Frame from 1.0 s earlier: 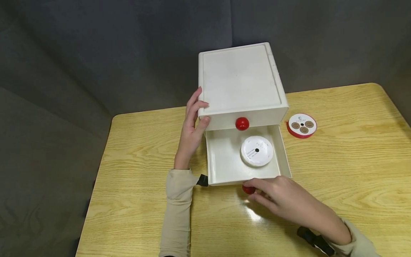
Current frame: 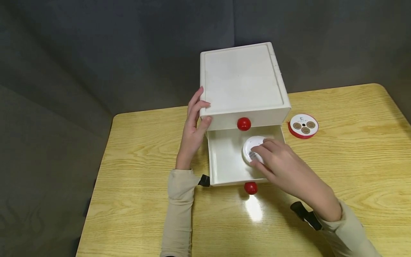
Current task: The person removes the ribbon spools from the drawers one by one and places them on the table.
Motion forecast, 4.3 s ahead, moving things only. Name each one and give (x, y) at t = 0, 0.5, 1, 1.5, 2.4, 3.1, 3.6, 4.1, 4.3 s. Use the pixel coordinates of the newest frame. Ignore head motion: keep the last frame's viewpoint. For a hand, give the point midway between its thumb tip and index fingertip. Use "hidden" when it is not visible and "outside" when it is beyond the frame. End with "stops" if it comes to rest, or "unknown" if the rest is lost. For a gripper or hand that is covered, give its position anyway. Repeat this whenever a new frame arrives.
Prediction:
white spool of pale gold ribbon: (258, 151) (258, 151) (256, 150) (245, 153) (241, 153) (249, 153) (277, 146) (299, 130) (308, 124)
right hand: (250, 156) (247, 156) (248, 158) (245, 156) (240, 157) (249, 157) (277, 152) (299, 136) (307, 132)

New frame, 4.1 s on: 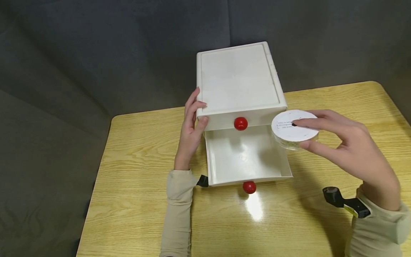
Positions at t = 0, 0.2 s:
white spool of pale gold ribbon: (294, 128) (303, 123)
right hand: (295, 135) (303, 131)

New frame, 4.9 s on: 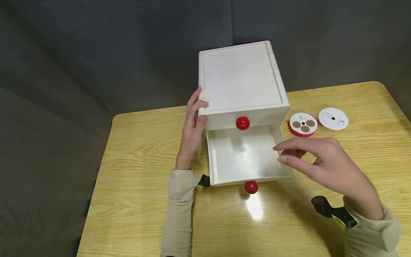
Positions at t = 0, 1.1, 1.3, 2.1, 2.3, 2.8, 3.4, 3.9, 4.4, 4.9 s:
white middle drawer with red knob: (249, 156) (247, 152) (245, 148) (244, 139) (244, 139) (243, 135) stops
right hand: (275, 155) (243, 178) (241, 168) (240, 148) (239, 146) (238, 140) (238, 140) (241, 151) (239, 149) (236, 148)

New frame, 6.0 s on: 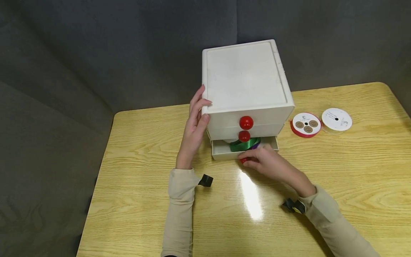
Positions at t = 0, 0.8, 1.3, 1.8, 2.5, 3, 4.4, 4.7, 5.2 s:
white bottom drawer with red knob: (245, 149) (246, 153) (246, 155) (247, 157) (249, 163) stops
green and purple ribbon spool bundle: (243, 145) (243, 145) (243, 145) (243, 145) (243, 145) (243, 145) (242, 162) (247, 162) (258, 167)
right hand: (240, 160) (241, 168) (241, 172) (241, 176) (246, 189) (244, 191) (236, 159) (244, 159) (256, 170)

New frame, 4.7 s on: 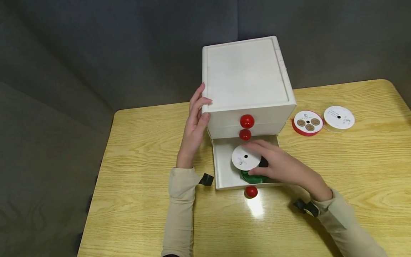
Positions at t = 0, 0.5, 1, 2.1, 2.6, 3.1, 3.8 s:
green and purple ribbon spool bundle: (247, 161) (259, 167) (259, 170) (252, 163) (252, 165) (250, 164) (250, 160)
right hand: (244, 158) (257, 168) (257, 172) (250, 163) (248, 169) (247, 166) (247, 160)

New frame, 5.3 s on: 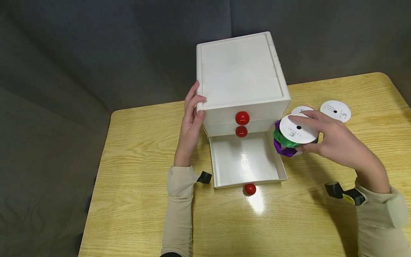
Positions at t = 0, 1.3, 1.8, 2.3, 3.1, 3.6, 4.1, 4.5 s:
green and purple ribbon spool bundle: (296, 134) (307, 132) (307, 134) stops
right hand: (291, 135) (300, 131) (300, 134) (301, 139) (300, 137) (300, 137) (300, 132) (264, 185)

